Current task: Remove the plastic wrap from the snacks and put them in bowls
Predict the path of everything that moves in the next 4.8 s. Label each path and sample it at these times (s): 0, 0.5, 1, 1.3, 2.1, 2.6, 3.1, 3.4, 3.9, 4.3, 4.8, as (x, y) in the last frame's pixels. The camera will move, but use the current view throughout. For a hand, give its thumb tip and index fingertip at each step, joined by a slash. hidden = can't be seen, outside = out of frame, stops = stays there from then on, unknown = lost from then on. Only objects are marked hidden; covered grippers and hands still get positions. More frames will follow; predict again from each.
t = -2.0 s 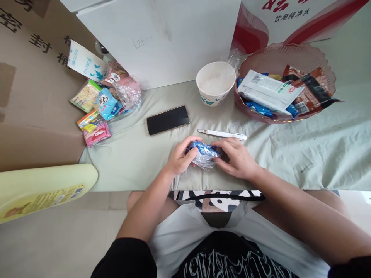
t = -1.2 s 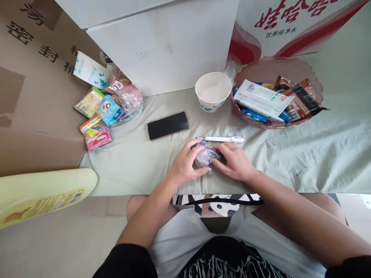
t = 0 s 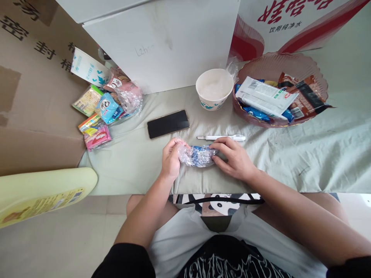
clear plastic wrap: (195, 157) (196, 157) (198, 158) (198, 158) (197, 158) (193, 148) (199, 148) (203, 163) (193, 158) (200, 163) (192, 160)
blue snack packets: (202, 155) (202, 156) (202, 157) (202, 156) (201, 157) (201, 149) (202, 147) (200, 154) stops
left hand: (183, 141)/(183, 146) (183, 141)/(184, 148) (188, 142)/(188, 149) (190, 143)/(189, 149) (183, 141)/(183, 148) (179, 151)/(173, 138) (174, 146)/(169, 151) (168, 164)/(164, 170) (164, 144)/(166, 144) (190, 160)/(190, 152) (183, 149)/(186, 154)
right hand: (214, 156)/(208, 149) (216, 154)/(209, 154) (215, 154)/(209, 153) (215, 154)/(209, 152) (216, 154)/(211, 155) (223, 155)/(218, 155) (232, 153)/(230, 156) (244, 146)/(239, 142) (216, 168)/(211, 169) (215, 165)/(207, 164) (213, 166)/(205, 165)

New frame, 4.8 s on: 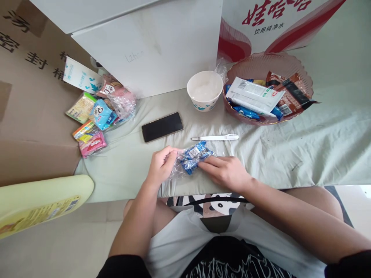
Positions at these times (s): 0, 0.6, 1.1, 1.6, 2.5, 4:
clear plastic wrap: (187, 162) (185, 164) (184, 167) (185, 165) (189, 167) (178, 163)
blue snack packets: (196, 156) (194, 156) (194, 161) (200, 162) (206, 161) (202, 157)
left hand: (177, 151)/(181, 156) (176, 147)/(165, 156) (180, 148)/(171, 157) (180, 149)/(180, 154) (185, 149)/(183, 157) (165, 140)/(164, 146)
right hand: (208, 167)/(200, 166) (208, 173)/(209, 178) (208, 164)/(204, 162) (204, 170)/(203, 154) (199, 177)/(203, 150) (209, 164)/(199, 146)

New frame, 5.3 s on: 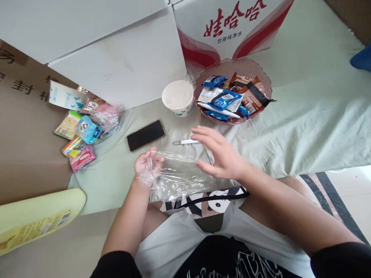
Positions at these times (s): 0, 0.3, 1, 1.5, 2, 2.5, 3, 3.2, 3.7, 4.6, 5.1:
clear plastic wrap: (177, 176) (177, 180) (176, 165) (173, 163) (175, 164) (172, 166) (173, 166) (173, 169) (173, 166) (171, 165) (172, 162)
left hand: (150, 150)/(150, 158) (149, 162)/(151, 163) (149, 149)/(145, 143) (134, 148)/(130, 151) (141, 149)/(139, 153) (140, 149)/(141, 153) (142, 149)/(142, 151) (144, 148)/(143, 151) (143, 149)/(142, 151) (132, 150)/(124, 150) (138, 150)/(135, 149)
right hand: (197, 161)/(190, 136) (190, 163)/(185, 160) (193, 152)/(198, 126) (202, 141)/(205, 128) (204, 136)/(204, 147) (196, 150)/(199, 136) (198, 149)/(199, 138) (198, 154)/(194, 145) (199, 149)/(197, 142) (203, 143)/(204, 145) (200, 147)/(198, 146)

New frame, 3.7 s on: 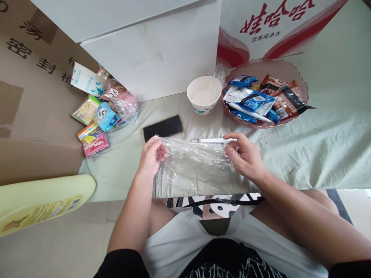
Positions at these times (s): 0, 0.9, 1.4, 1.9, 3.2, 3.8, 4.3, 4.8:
clear plastic wrap: (194, 162) (193, 160) (193, 158) (195, 159) (195, 149) (203, 173) (201, 183) (197, 175)
left hand: (164, 141)/(161, 143) (152, 141)/(144, 140) (158, 141)/(154, 140) (165, 143)/(160, 140) (162, 142)/(160, 142) (162, 143)/(159, 150) (177, 152)/(171, 158) (167, 150)/(176, 149)
right hand: (224, 147)/(223, 140) (231, 141)/(232, 144) (226, 145)/(224, 145) (227, 145)/(224, 146) (232, 137)/(227, 138) (240, 137)/(231, 138) (207, 179)/(197, 157) (208, 172)/(199, 157)

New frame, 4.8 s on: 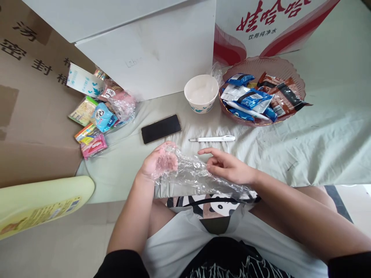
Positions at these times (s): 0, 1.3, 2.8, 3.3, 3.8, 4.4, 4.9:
clear plastic wrap: (196, 174) (193, 160) (194, 158) (196, 165) (197, 165) (202, 173) (200, 175)
left hand: (164, 150)/(174, 149) (180, 148)/(178, 136) (184, 154)/(186, 155) (183, 153)/(185, 154) (183, 148)/(179, 152) (188, 151)/(186, 155) (188, 152)/(187, 156)
right hand: (206, 171)/(197, 156) (207, 167)/(201, 162) (207, 163)/(207, 166) (204, 170)/(203, 163) (206, 162)/(204, 161) (203, 168)/(199, 156) (202, 169)/(198, 165)

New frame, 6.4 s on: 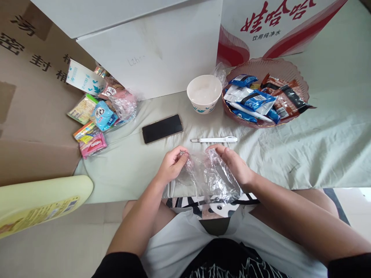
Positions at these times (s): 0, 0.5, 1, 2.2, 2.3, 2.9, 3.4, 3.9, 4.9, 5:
clear plastic wrap: (209, 175) (201, 174) (204, 164) (204, 160) (203, 161) (198, 163) (199, 165) stops
left hand: (191, 153)/(189, 157) (188, 152)/(188, 155) (201, 167)/(199, 159) (193, 153)/(190, 154) (194, 154)/(191, 154) (193, 158)/(189, 160) (191, 154)/(187, 163) (197, 161)/(192, 161) (194, 159)/(193, 160) (192, 157)/(194, 160)
right hand: (220, 148)/(204, 156) (204, 176)/(198, 157) (202, 169)/(208, 167) (212, 158)/(214, 148) (212, 159)/(213, 149) (205, 167)/(202, 157) (205, 168)/(201, 160) (204, 167)/(206, 150) (209, 163)/(204, 163) (211, 163)/(205, 167)

